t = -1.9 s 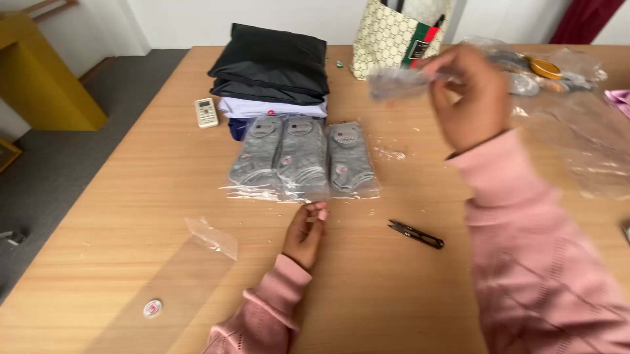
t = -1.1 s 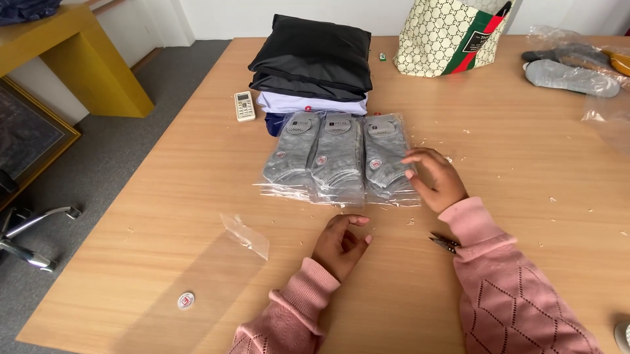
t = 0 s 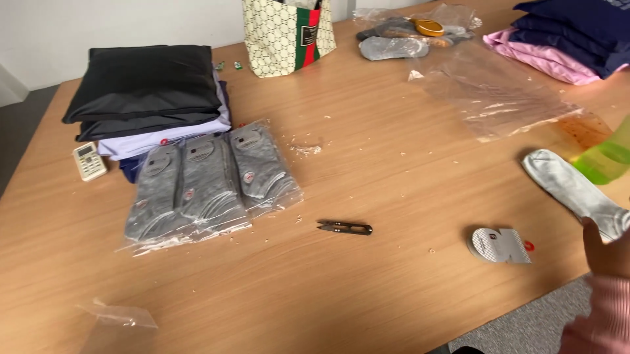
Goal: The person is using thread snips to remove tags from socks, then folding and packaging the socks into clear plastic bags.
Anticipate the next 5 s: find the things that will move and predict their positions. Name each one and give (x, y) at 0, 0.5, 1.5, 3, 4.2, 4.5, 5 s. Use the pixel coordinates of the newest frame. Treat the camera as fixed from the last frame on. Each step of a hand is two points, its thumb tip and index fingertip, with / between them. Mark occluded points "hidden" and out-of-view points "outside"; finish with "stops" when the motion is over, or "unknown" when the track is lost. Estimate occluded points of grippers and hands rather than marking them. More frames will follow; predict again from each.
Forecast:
gray ankle sock: (539, 176) (552, 176) (277, 317) (279, 298) (287, 274) (276, 260) (276, 258)
gray ankle sock: hidden (550, 180) (314, 293) (334, 306) (327, 309) stops
black thread snips: (345, 227) (345, 227) (333, 218) (299, 255) (333, 213) (340, 215) (340, 215)

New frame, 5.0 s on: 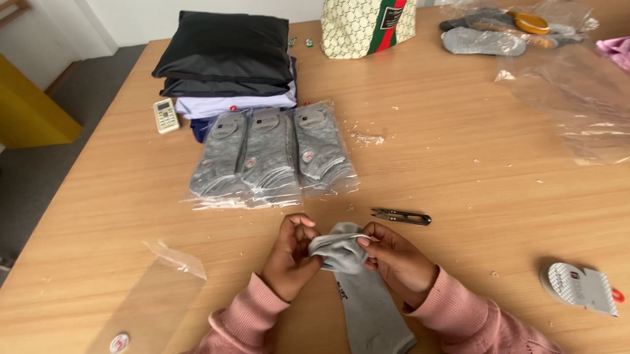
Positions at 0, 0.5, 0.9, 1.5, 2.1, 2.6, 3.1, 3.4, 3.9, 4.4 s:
gray ankle sock: (340, 249) (324, 267) (319, 299) (346, 261) (368, 226) (355, 239) (333, 263) (311, 265) (309, 263) (329, 249)
left hand: (320, 257)/(314, 229) (314, 246)/(310, 235) (318, 248)/(315, 239) (321, 253)/(318, 251) (279, 217)/(283, 217) (302, 225)/(302, 224) (301, 236)/(290, 226) (295, 234)/(290, 234) (275, 222)/(275, 219) (263, 219)/(270, 215)
right hand: (360, 242)/(364, 246) (352, 247)/(351, 256) (326, 311)/(334, 312) (352, 266)/(345, 266) (424, 203)/(422, 211) (402, 213)/(398, 214) (410, 215)/(401, 216) (404, 223)/(405, 226) (403, 233)/(407, 236) (410, 211)/(398, 206)

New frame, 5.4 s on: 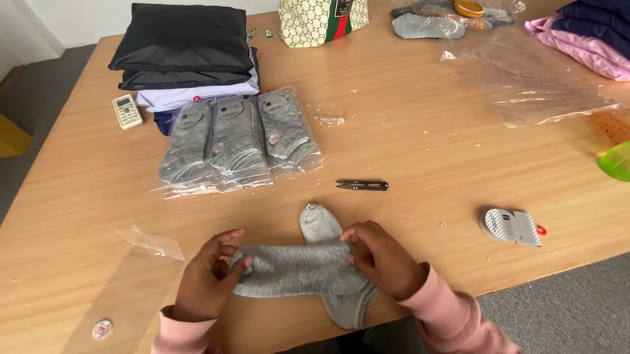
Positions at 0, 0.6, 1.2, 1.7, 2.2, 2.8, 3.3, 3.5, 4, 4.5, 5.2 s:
gray ankle sock: (297, 270) (243, 350) stops
gray ankle sock: (335, 261) (388, 249) (360, 257) (330, 292) (308, 308) (286, 323) (303, 342) (311, 310) (323, 301) (329, 298) (352, 295)
left hand: (247, 259)/(242, 232) (260, 259)/(251, 232) (356, 292)/(346, 281) (301, 302)/(301, 292) (285, 319)/(264, 265) (269, 310)/(225, 265) (269, 304)/(266, 275) (289, 308)/(283, 319) (275, 306)/(254, 277) (267, 300)/(267, 270) (285, 294)/(285, 293)
right hand: (351, 256)/(344, 241) (422, 253)/(427, 250) (367, 297)/(354, 248) (362, 279)/(352, 247) (327, 310)/(320, 296) (313, 332)/(299, 316) (334, 334)/(304, 334) (336, 313)/(324, 317) (394, 272)/(391, 273) (394, 298)/(389, 265) (424, 269)/(407, 270)

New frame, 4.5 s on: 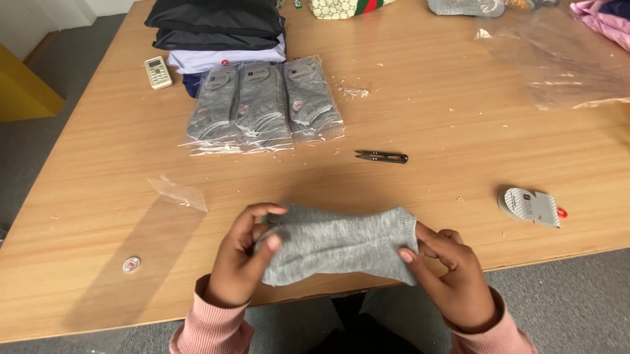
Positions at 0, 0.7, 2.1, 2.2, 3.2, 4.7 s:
gray ankle sock: (340, 247) (365, 246) (322, 227) (316, 230) stops
narrow clear plastic bag: (139, 256) (139, 256) (139, 256) (139, 256) (220, 243) (195, 249)
small round sticker: (131, 265) (131, 265) (131, 265) (131, 265) (201, 280) (355, 243)
left hand: (282, 242)/(283, 216) (298, 241)/(298, 241) (276, 199)/(261, 196) (258, 202)/(245, 195) (217, 298)/(182, 274) (317, 273)/(310, 246)
right hand: (403, 255)/(401, 223) (435, 230)/(417, 232) (365, 217)/(384, 208) (367, 217)/(386, 206) (203, 283)/(205, 272) (357, 235)/(360, 242)

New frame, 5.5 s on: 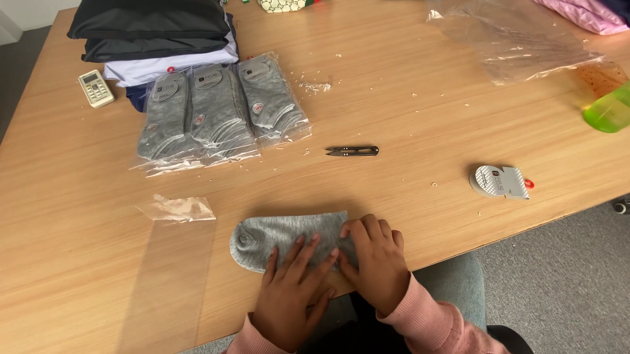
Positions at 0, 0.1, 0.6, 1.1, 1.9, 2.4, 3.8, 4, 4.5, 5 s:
gray ankle sock: (293, 241) (293, 241) (331, 269) (341, 288) (341, 288) (341, 288) (341, 288) (341, 288) (341, 288) (338, 272)
small round sticker: (338, 258) (338, 259) (356, 301) (360, 305) (360, 305) (360, 305) (360, 305) (360, 305) (360, 305) (356, 301)
gray cardboard sock label: (499, 181) (499, 181) (499, 181) (493, 187) outside (346, 324) (304, 271) (255, 249) (282, 219) (300, 216)
small red plastic hook: (529, 184) (529, 184) (524, 182) (521, 180) (456, 231) (367, 301) (406, 216) (406, 207) stops
left hand: (332, 288)/(336, 252) (331, 287)/(338, 256) (330, 308)/(345, 302) (325, 281)/(331, 255) (365, 304)/(346, 289) (356, 314)/(364, 295) (335, 274)/(292, 223) (288, 251)/(234, 204) (305, 241)/(259, 200) (290, 232)/(281, 220)
right hand: (340, 254)/(345, 239) (340, 249)/(355, 233) (520, 180)/(553, 185) (508, 187)/(527, 168) (370, 295)/(352, 287) (370, 276)/(380, 291) (413, 205)/(417, 212) (415, 195)/(421, 197) (292, 227)/(304, 229) (306, 200)/(310, 207)

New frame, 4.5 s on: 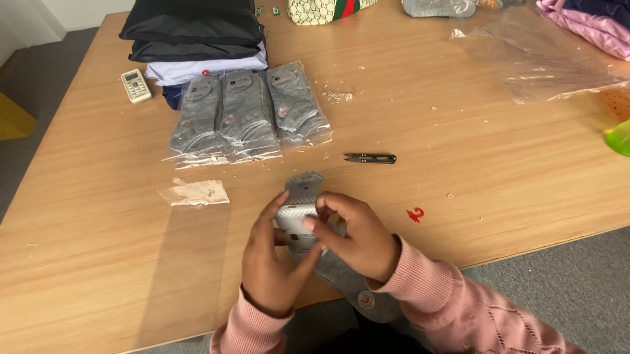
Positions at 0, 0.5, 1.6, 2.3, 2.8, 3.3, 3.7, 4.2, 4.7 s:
gray ankle sock: (349, 277) (349, 267) (327, 279) (346, 269) (396, 276) (392, 300) (386, 301) (388, 306) (391, 297)
narrow clear plastic bag: (185, 264) (185, 264) (185, 264) (177, 235) (162, 188) (336, 223) (308, 203) (308, 207) (308, 216)
small round sticker: (366, 300) (362, 301) (318, 311) (334, 302) hidden hidden hidden hidden hidden
gray cardboard sock label: (300, 214) (317, 215) (322, 224) (349, 214) (390, 239) (370, 277) (368, 273) (370, 274) (369, 258)
left hand: (318, 238)/(279, 196) (304, 231)/(296, 219) (302, 208)/(296, 203) (204, 203)/(186, 162) (97, 93)/(107, 118) (329, 251)/(344, 236) (333, 254)/(345, 234) (337, 263)/(353, 244) (356, 286)/(377, 266)
right hand: (308, 222)/(319, 226) (322, 200)/(325, 207) (328, 226)/(319, 201) (351, 219)/(347, 193) (392, 238)/(376, 209) (375, 270)/(375, 257) (374, 270)/(371, 256) (372, 268)/(357, 243) (373, 255)/(361, 239)

